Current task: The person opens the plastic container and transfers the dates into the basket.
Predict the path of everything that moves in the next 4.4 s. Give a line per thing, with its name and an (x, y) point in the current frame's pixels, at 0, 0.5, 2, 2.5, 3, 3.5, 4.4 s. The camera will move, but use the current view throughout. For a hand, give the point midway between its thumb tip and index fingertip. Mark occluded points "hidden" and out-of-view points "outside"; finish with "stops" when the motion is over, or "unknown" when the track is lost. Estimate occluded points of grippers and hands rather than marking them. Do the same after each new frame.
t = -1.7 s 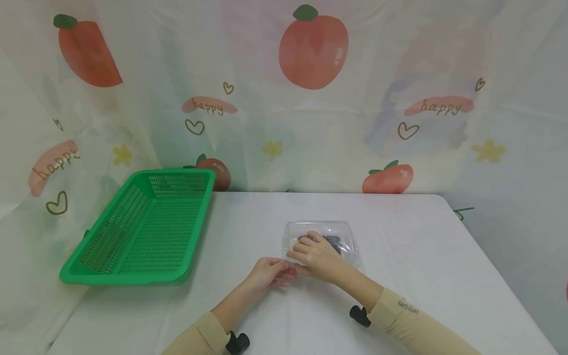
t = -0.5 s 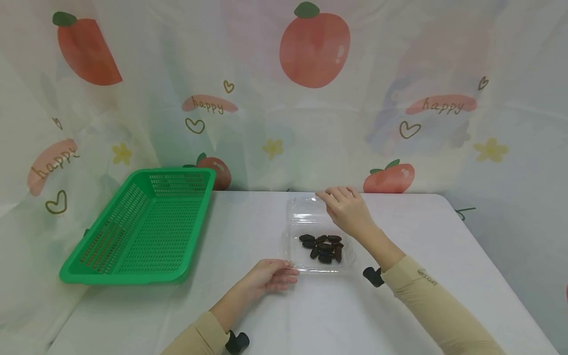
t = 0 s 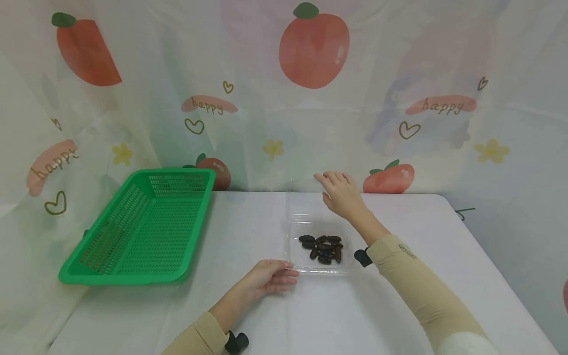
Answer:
left hand: (302, 265) (302, 265) (302, 265) (302, 265) (302, 265) (302, 265) (298, 247)
right hand: (329, 184) (325, 183) (326, 184) (349, 197) (370, 230) (365, 244) (365, 248)

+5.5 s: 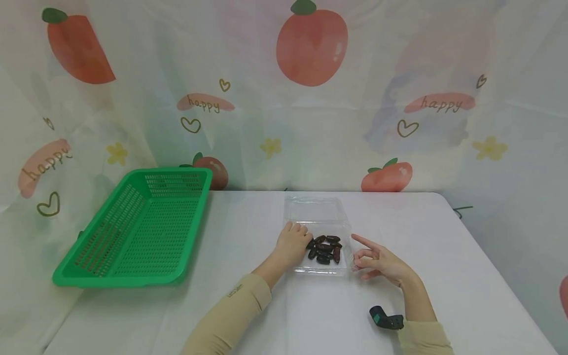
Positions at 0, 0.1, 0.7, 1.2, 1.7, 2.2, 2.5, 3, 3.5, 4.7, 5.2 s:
dark brown date: (311, 245) (310, 244) hidden hidden (313, 244) (312, 232) (305, 230) (278, 225) (235, 221) (171, 230) (174, 235)
left hand: (318, 241) (317, 241) (318, 241) (319, 241) (322, 242) (320, 232) (312, 230) (284, 225) (242, 223) (181, 231) (185, 236)

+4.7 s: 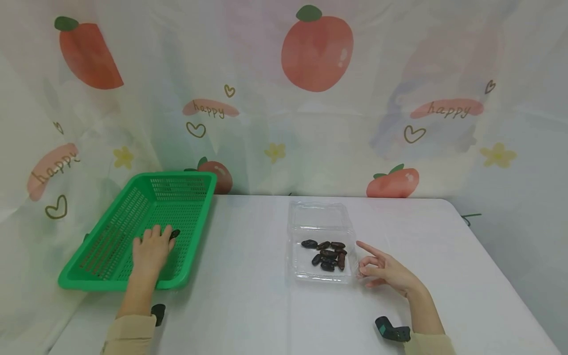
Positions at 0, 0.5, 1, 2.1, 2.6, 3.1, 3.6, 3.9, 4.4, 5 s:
dark brown date: (175, 234) (178, 240) (179, 255) stops
left hand: (185, 236) (188, 240) (189, 242) (239, 223) (284, 234) (312, 248) (324, 251) stops

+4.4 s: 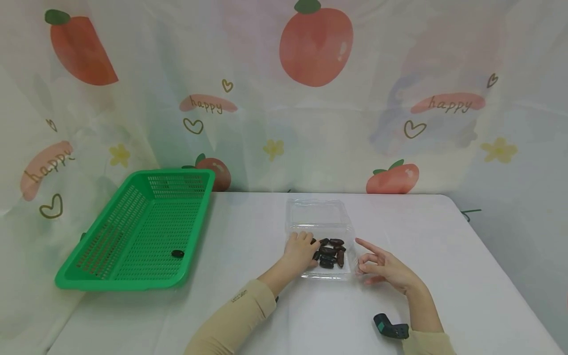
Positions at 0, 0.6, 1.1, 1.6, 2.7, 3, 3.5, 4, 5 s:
dark brown date: (316, 255) (317, 251) (320, 244) (318, 236) (244, 226) (220, 225) (186, 228) (167, 232) (163, 246)
left hand: (327, 255) (326, 251) (330, 243) (325, 237) (251, 229) (228, 228) (196, 233) (177, 236) (172, 245)

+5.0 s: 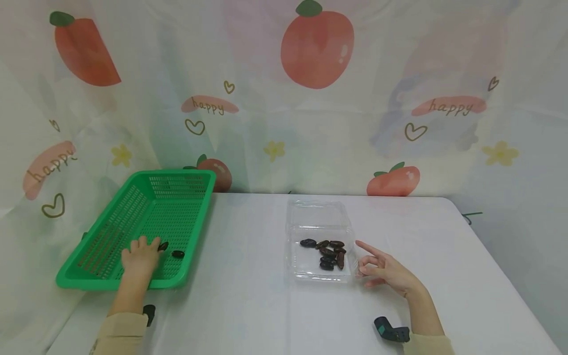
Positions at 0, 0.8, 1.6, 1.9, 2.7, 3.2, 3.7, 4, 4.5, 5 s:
left hand: (172, 246) (179, 233) (233, 219) (259, 224) (303, 235) (319, 240) stops

